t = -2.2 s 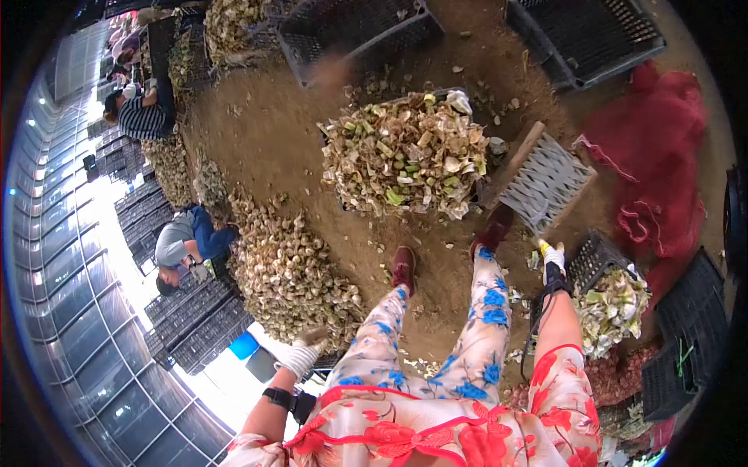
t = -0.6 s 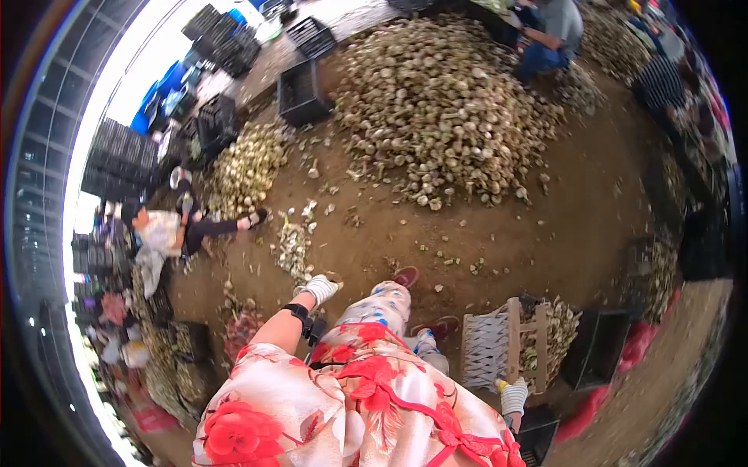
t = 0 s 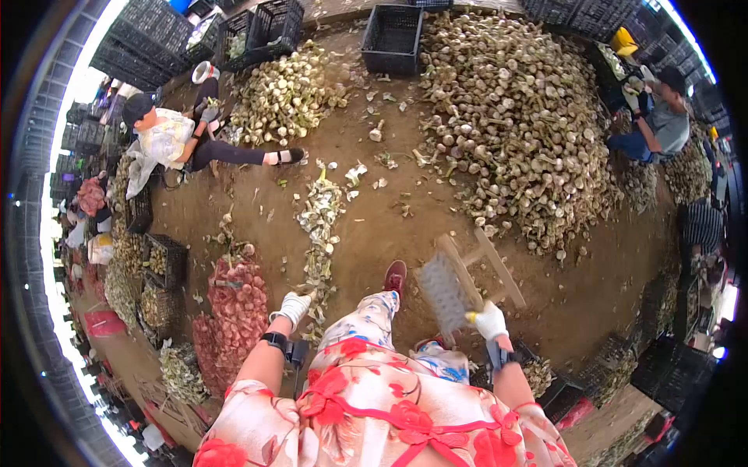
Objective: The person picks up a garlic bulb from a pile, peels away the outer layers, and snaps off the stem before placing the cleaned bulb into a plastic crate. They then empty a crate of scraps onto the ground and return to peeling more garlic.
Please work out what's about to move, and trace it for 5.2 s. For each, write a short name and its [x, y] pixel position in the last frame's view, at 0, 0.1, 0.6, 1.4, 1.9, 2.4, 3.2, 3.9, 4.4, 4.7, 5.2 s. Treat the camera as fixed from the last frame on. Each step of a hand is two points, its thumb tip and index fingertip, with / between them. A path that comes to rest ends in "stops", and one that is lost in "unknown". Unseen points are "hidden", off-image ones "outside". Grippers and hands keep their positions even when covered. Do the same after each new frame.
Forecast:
folding wooden stool with woven seat: [458, 286] [442, 268] [390, 188] [390, 188] [390, 188] [390, 188] [390, 188] [390, 188] [390, 188] [390, 188] hidden
large garlic bulb with stem: [376, 133] [376, 133] [376, 133] [376, 133] [376, 133] [376, 133] [376, 133] [335, 83] [322, 85] [319, 83] [317, 81]
left hand: [314, 295]/[313, 292] [308, 299]/[305, 294] [312, 334]/[311, 332] [278, 227]/[277, 227] [297, 141]/[298, 140] [311, 102]/[313, 102] [331, 97]/[334, 100] [317, 84]/[313, 77] [325, 88]/[316, 81] [320, 86]/[314, 80] [311, 79]/[320, 79]
right hand: [467, 315]/[481, 313] [453, 288]/[466, 286] [429, 241]/[438, 232] [449, 238]/[455, 235] [464, 179]/[467, 179] [437, 129]/[443, 132] [377, 145]/[388, 145] [335, 81]/[332, 79] [323, 85]/[323, 80] [321, 84]/[321, 77] [322, 78]/[322, 79]

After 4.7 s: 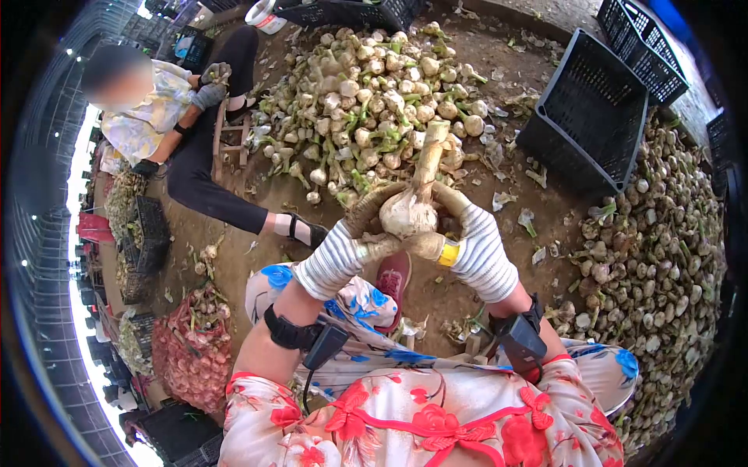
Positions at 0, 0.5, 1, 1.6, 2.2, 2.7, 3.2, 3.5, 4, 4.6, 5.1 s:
large garlic bulb with stem: [410, 210] [408, 205] [430, 232] [388, 168] [314, 136] [389, 155] [461, 194] [458, 194] [457, 194] [544, 214] [625, 297]
left hand: [406, 247]/[402, 187] [385, 215]/[420, 195] [414, 233]/[438, 216] [356, 164]/[398, 157] [297, 137]/[317, 130] [366, 148]/[392, 139] [432, 171]/[459, 166] [420, 160]/[466, 164] [417, 157]/[466, 166] [545, 245]/[547, 188] [639, 303]/[635, 281]
right hand: [412, 247]/[427, 185] [429, 224]/[428, 193] [482, 215]/[478, 203] [505, 235]/[497, 224] [483, 238]/[481, 229] [454, 165]/[454, 166] [482, 180]/[480, 170] [490, 185]/[483, 187] [485, 174]/[478, 180] [579, 233]/[570, 223] [640, 303]/[639, 287]

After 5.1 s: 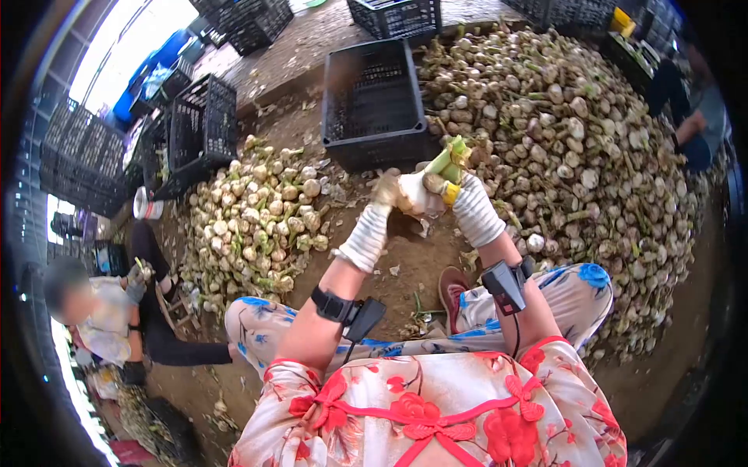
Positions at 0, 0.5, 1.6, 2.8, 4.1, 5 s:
large garlic bulb with stem: [417, 190] [421, 185] [383, 178] [362, 188] [193, 254] [211, 296]
left hand: [401, 185]/[413, 174] [420, 176]/[421, 164] [347, 165]/[372, 157] [334, 183]/[360, 183] [196, 271]/[197, 275] [209, 296]/[213, 299]
right hand: [430, 180]/[424, 172] [468, 186]/[461, 177] [444, 279]/[443, 270] [421, 246]/[420, 240] [376, 253]/[370, 230] [398, 260]/[396, 243]

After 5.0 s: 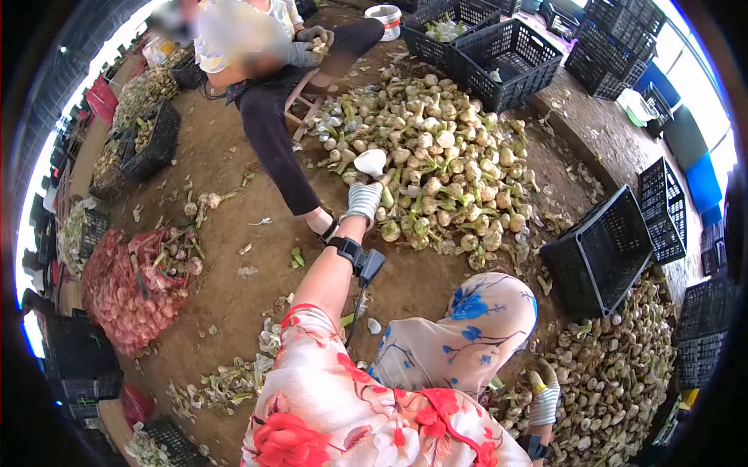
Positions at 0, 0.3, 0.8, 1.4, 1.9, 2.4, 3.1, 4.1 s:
large garlic bulb with stem: [370, 162] [411, 150] [500, 156] [567, 237] [582, 249] stops
left hand: [389, 174]/[380, 175] [429, 190]/[428, 181] [538, 232]/[544, 222] [629, 329]/[619, 333] [603, 378]/[596, 367] [555, 411]/[572, 376] [547, 225]/[546, 198] [326, 296]/[325, 291]
right hand: [532, 374]/[539, 361] [533, 378]/[541, 365] [536, 389]/[544, 378] [548, 400]/[555, 387] [570, 397]/[583, 392] [566, 385]/[568, 371] [525, 371]/[537, 368] [579, 455]/[580, 446]

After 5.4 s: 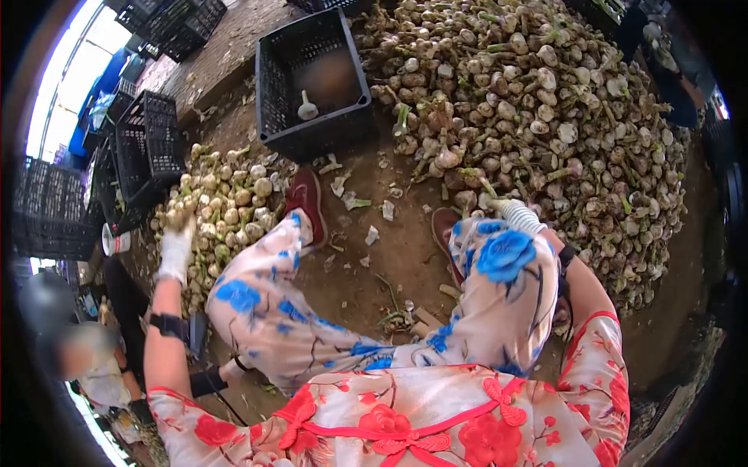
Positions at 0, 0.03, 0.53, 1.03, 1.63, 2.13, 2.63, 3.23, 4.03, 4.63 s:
pink-skinned garlic bulb with stem: hidden hidden hidden [449, 194] [514, 221] [479, 213] [467, 186] [515, 242] [471, 241] [450, 236]
left hand: [184, 234]/[182, 227] [196, 209]/[195, 198] [442, 204]/[444, 202] [440, 192]/[430, 173] [513, 202]/[541, 215] [514, 309]/[496, 246] [466, 280]/[441, 225] [496, 352]/[524, 284] [488, 284]/[496, 253] [457, 234]/[469, 240]
right hand: [493, 214]/[489, 203] [496, 218]/[489, 202] [476, 209]/[460, 204] [468, 183]/[463, 171] [547, 235]/[537, 222] [525, 266]/[516, 261] [503, 275]/[505, 252] [572, 318]/[576, 279] [509, 273]/[514, 257] [476, 301]/[483, 268]

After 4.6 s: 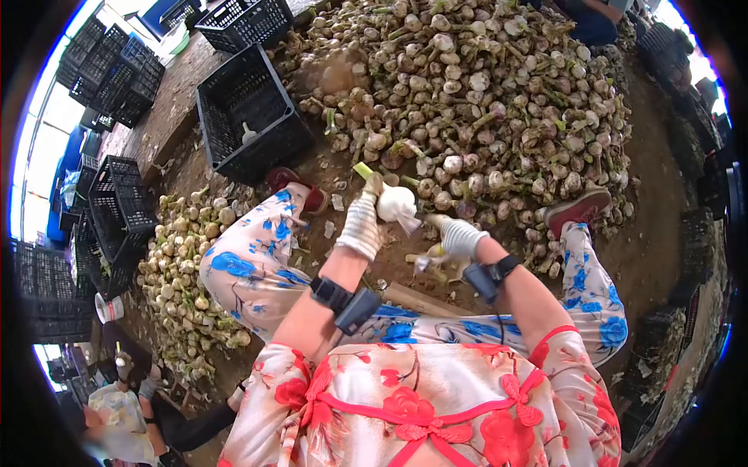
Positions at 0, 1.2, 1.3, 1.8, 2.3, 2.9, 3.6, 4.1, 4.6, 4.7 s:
pink-skinned garlic bulb with stem: [395, 203] [265, 100] [242, 118] stops
small garlic bulb with stem: hidden [497, 178] [495, 178] [428, 153] [434, 179] [424, 181] [437, 177] [441, 183] [419, 174] [418, 163]
left hand: [375, 178]/[392, 183] [293, 125]/[306, 126] [345, 140]/[353, 144] [434, 162]/[426, 144] [424, 177]/[431, 164] [438, 193]/[418, 156] [443, 185]/[430, 161] [433, 173]/[439, 165] [403, 151]/[417, 151] [395, 142]/[414, 143]
right hand: [431, 247]/[428, 216] [490, 185]/[505, 175] [488, 182]/[504, 176] [455, 146]/[452, 137] [454, 171]/[447, 173] [445, 182]/[439, 179] [455, 187]/[454, 176] [465, 193]/[457, 188] [449, 183]/[448, 181] [439, 208]/[440, 204]

